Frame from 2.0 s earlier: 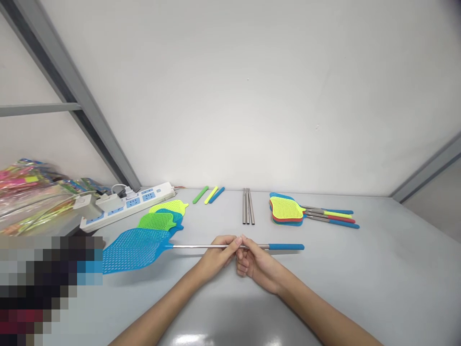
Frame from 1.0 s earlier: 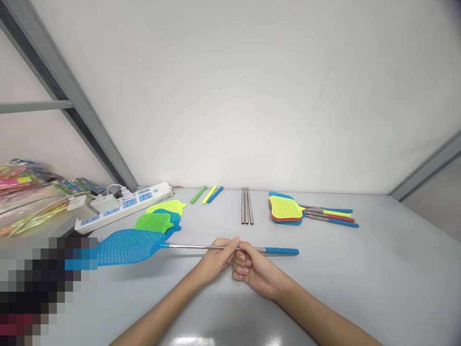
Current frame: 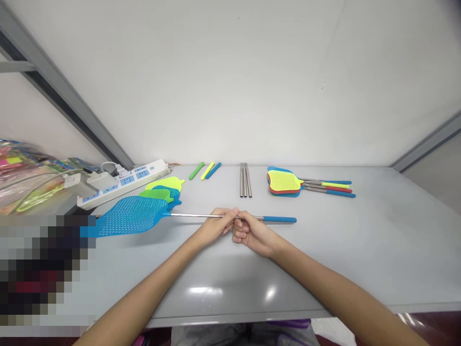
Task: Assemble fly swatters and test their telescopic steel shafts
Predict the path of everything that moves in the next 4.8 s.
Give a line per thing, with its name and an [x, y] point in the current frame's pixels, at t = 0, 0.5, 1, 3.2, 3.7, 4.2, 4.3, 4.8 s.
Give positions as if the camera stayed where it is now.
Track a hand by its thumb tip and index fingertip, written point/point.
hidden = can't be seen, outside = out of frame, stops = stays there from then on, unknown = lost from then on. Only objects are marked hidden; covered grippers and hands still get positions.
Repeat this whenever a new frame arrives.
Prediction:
blue telescopic fly swatter: [190, 215] [194, 214] [196, 217] [205, 206] [205, 206] [204, 207] [204, 207] [196, 216]
right hand: [238, 214]/[243, 227] [241, 213]/[249, 225] [242, 214]/[251, 226] [245, 209]/[252, 220] [246, 209]/[252, 220] [245, 209]/[251, 221] [246, 209]/[251, 222] [242, 213]/[250, 226]

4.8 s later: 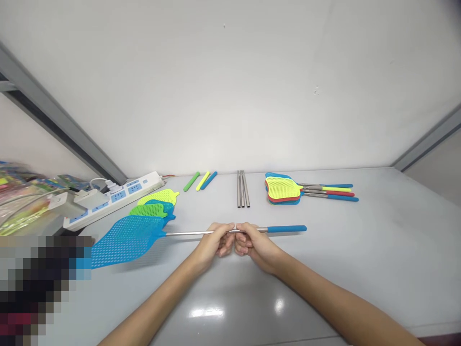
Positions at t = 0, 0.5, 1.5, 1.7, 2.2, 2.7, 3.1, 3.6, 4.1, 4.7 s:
blue telescopic fly swatter: [190, 234] [192, 227] [191, 224] [192, 226] [194, 219] [187, 226] [183, 230] stops
left hand: [235, 224]/[227, 247] [229, 220]/[214, 236] [222, 216]/[205, 231] [225, 217]/[211, 234] [226, 217]/[218, 235] [233, 223]/[229, 240] [234, 224]/[234, 243] [231, 227]/[233, 247] [232, 226]/[238, 244] [234, 222]/[239, 244]
right hand: [240, 227]/[248, 241] [243, 221]/[253, 233] [249, 215]/[260, 226] [249, 214]/[260, 227] [246, 216]/[253, 231] [240, 221]/[244, 239] [241, 222]/[242, 244] [238, 225]/[241, 246] [238, 225]/[245, 244] [240, 226]/[246, 241]

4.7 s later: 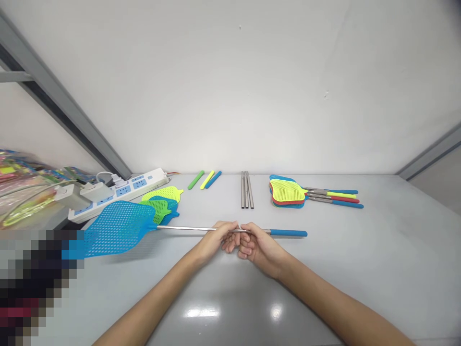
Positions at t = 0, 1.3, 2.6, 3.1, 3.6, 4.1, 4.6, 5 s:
blue telescopic fly swatter: [187, 229] [187, 227] [189, 219] stops
left hand: [239, 222]/[243, 244] [233, 218]/[224, 235] [222, 211]/[211, 226] stops
right hand: [244, 226]/[251, 241] [251, 220]/[263, 230] [259, 214]/[271, 222] [260, 214]/[272, 222] [261, 212]/[270, 223] stops

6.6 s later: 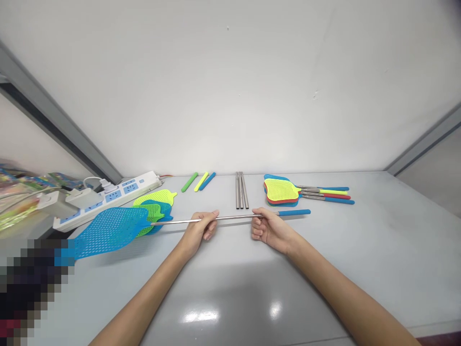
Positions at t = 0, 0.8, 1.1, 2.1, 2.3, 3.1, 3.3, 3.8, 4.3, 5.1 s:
blue telescopic fly swatter: [184, 221] [185, 220] [178, 219] [156, 235] [155, 234] [154, 236] stops
left hand: [217, 214]/[209, 232] [218, 213]/[208, 231] [226, 218]/[217, 234] [233, 226]/[232, 246] stops
right hand: [255, 211]/[263, 223] [255, 210]/[262, 223] [250, 214]/[255, 229] [241, 225]/[244, 245] stops

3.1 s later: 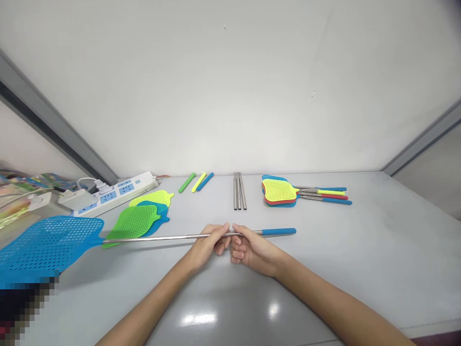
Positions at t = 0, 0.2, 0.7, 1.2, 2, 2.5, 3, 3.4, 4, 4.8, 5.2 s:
left hand: [229, 225]/[229, 249] [229, 225]/[228, 250] [230, 225]/[226, 250] [230, 225]/[226, 250] [230, 225]/[226, 250] [230, 225]/[226, 249] [230, 225]/[226, 248] [230, 226]/[223, 247] [229, 224]/[217, 243] [221, 221]/[208, 239] [220, 221]/[208, 240]
right hand: [237, 226]/[243, 244] [238, 226]/[243, 244] [238, 226]/[244, 244] [238, 226]/[245, 243] [238, 226]/[244, 244] [237, 226]/[243, 244] [238, 226]/[243, 243] [237, 228]/[243, 243] [240, 226]/[250, 236] stops

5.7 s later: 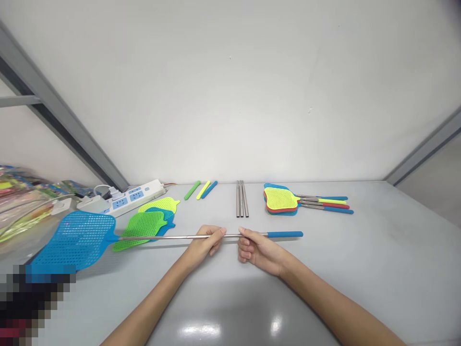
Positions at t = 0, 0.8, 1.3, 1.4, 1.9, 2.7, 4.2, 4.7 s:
right hand: [244, 228]/[251, 243] [244, 228]/[250, 243] [244, 228]/[243, 238] [245, 227]/[241, 232] [245, 228]/[241, 229] [244, 229]/[242, 232] [245, 227]/[247, 239] [244, 227]/[251, 241]

